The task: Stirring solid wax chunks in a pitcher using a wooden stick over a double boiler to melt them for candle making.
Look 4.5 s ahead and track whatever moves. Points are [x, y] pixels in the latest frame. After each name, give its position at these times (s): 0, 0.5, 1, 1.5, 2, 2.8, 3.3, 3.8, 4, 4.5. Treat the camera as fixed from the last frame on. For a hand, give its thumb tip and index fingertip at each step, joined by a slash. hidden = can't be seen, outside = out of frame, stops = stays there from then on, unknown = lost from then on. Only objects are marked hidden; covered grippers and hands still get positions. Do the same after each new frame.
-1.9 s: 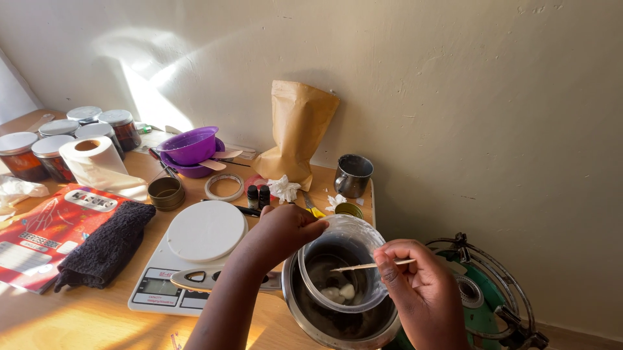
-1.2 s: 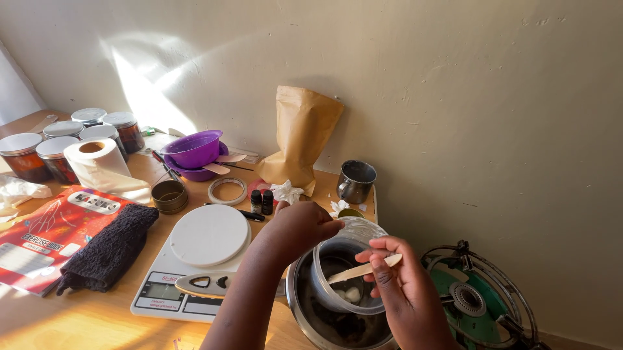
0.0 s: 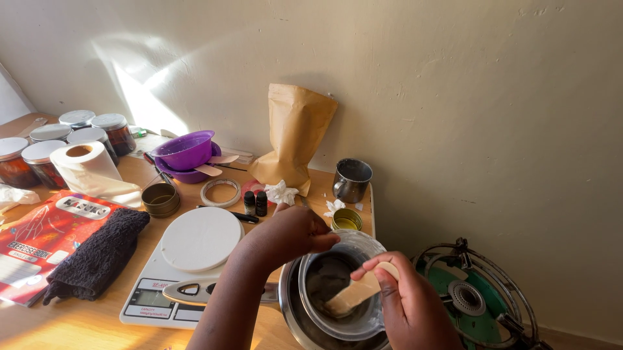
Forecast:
wooden stirring stick: [361, 290] [359, 266] [361, 289] [377, 278] [369, 271] [371, 283] [370, 286] [368, 286] [372, 293] [367, 290]
right hand: [383, 270]/[363, 274] [386, 281]/[361, 271] [383, 270]/[359, 282] [401, 267]/[378, 269] [396, 288]/[371, 278] [395, 270]/[373, 276] [390, 275]/[369, 278] [395, 274]/[375, 276] stops

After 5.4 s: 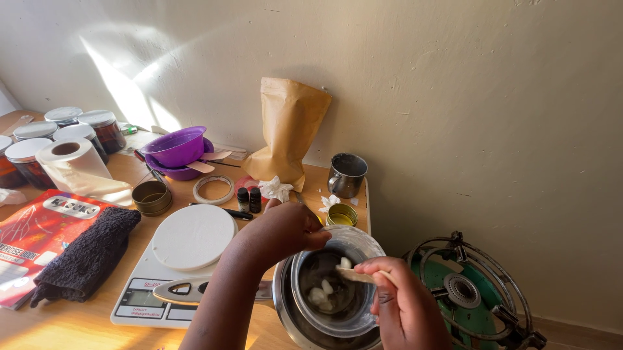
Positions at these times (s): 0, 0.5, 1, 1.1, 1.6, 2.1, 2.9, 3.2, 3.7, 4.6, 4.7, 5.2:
wooden stirring stick: [365, 277] [360, 287] [364, 290] [364, 293] [370, 286] [348, 279] [359, 283] [364, 272] [363, 273] [356, 287] [358, 291] [355, 269]
right hand: [383, 279]/[364, 275] [384, 277]/[367, 279] [386, 280]/[370, 282] [384, 282]/[369, 284] [391, 289]/[364, 285] [368, 270]/[348, 273] [379, 273]/[358, 274] [382, 270]/[360, 267] [385, 285]/[358, 273] [383, 268]/[357, 276] [379, 273]/[359, 278] [379, 269]/[358, 268]

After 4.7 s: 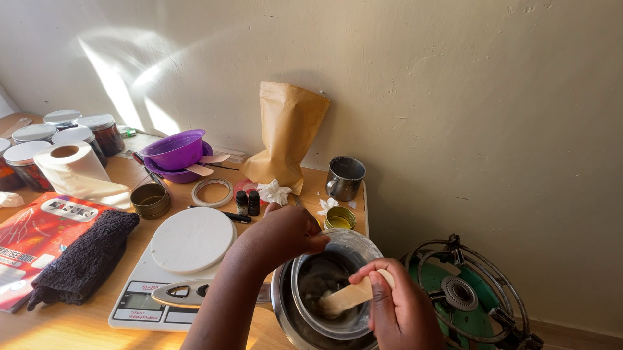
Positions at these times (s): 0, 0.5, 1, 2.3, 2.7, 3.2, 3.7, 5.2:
wooden stirring stick: [356, 294] [354, 271] [362, 275] [371, 281] [372, 291] [374, 291] [375, 295] [361, 273]
right hand: [377, 276]/[358, 280] [377, 271]/[357, 271] [396, 261]/[375, 263] [397, 274]/[376, 277] [395, 279]/[375, 284] [394, 283]/[375, 289] [392, 284]/[372, 294] [384, 290]/[364, 284]

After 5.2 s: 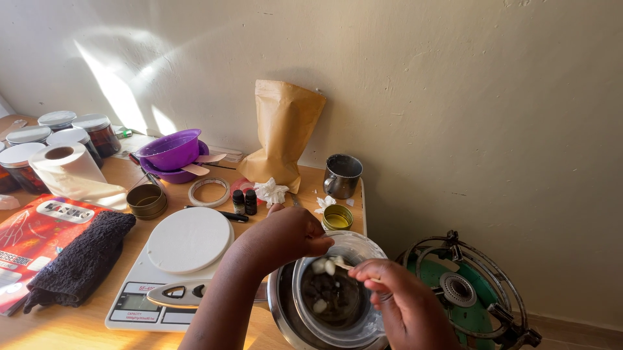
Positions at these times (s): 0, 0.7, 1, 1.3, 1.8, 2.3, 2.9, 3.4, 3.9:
wooden stirring stick: [356, 271] [346, 284] [369, 282] [358, 276] [366, 276] [376, 271] [371, 286] [370, 270] [367, 282]
left hand: [327, 243]/[301, 245] [327, 242]/[303, 250] [327, 241]/[301, 249] [326, 241]/[311, 252] [327, 242]/[313, 249] [327, 241]/[313, 249] [326, 241]/[305, 251] stops
right hand: [380, 288]/[360, 283] [373, 274]/[354, 277] [387, 277]/[369, 276] [388, 279]/[367, 280] [392, 287]/[370, 278] [404, 269]/[385, 267] [390, 278]/[368, 277] [400, 274]/[381, 275] [396, 278]/[375, 278]

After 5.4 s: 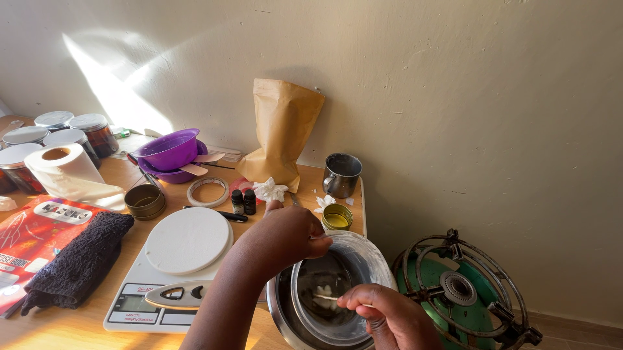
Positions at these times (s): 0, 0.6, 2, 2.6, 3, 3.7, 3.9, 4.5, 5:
wooden stirring stick: [344, 300] [358, 295] [344, 288] [342, 276] [354, 268] [364, 281] [350, 282] [354, 269] [352, 276]
right hand: [371, 309]/[349, 308] [377, 280]/[358, 288] [359, 272]/[344, 279] [364, 264]/[344, 271] [387, 287]/[358, 272] [381, 275]/[362, 275] [378, 272]/[355, 276] [379, 287]/[355, 277] [383, 264]/[363, 266]

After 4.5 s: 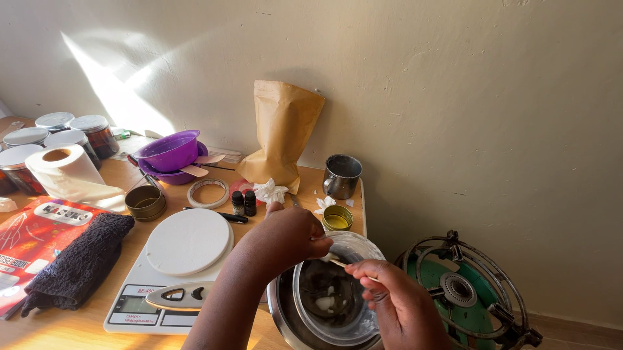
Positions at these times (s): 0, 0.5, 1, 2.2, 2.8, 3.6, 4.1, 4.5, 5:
wooden stirring stick: [354, 269] [353, 277] [360, 286] [351, 269] [375, 280] [354, 267] [354, 292] [348, 297] [352, 274]
right hand: [379, 287]/[356, 278] [383, 264]/[363, 267] [372, 280]/[357, 277] [359, 279]/[358, 277] [381, 274]/[379, 265] [370, 273]/[364, 272] [369, 278]/[361, 277] [369, 275]/[350, 273] [372, 275]/[351, 269]

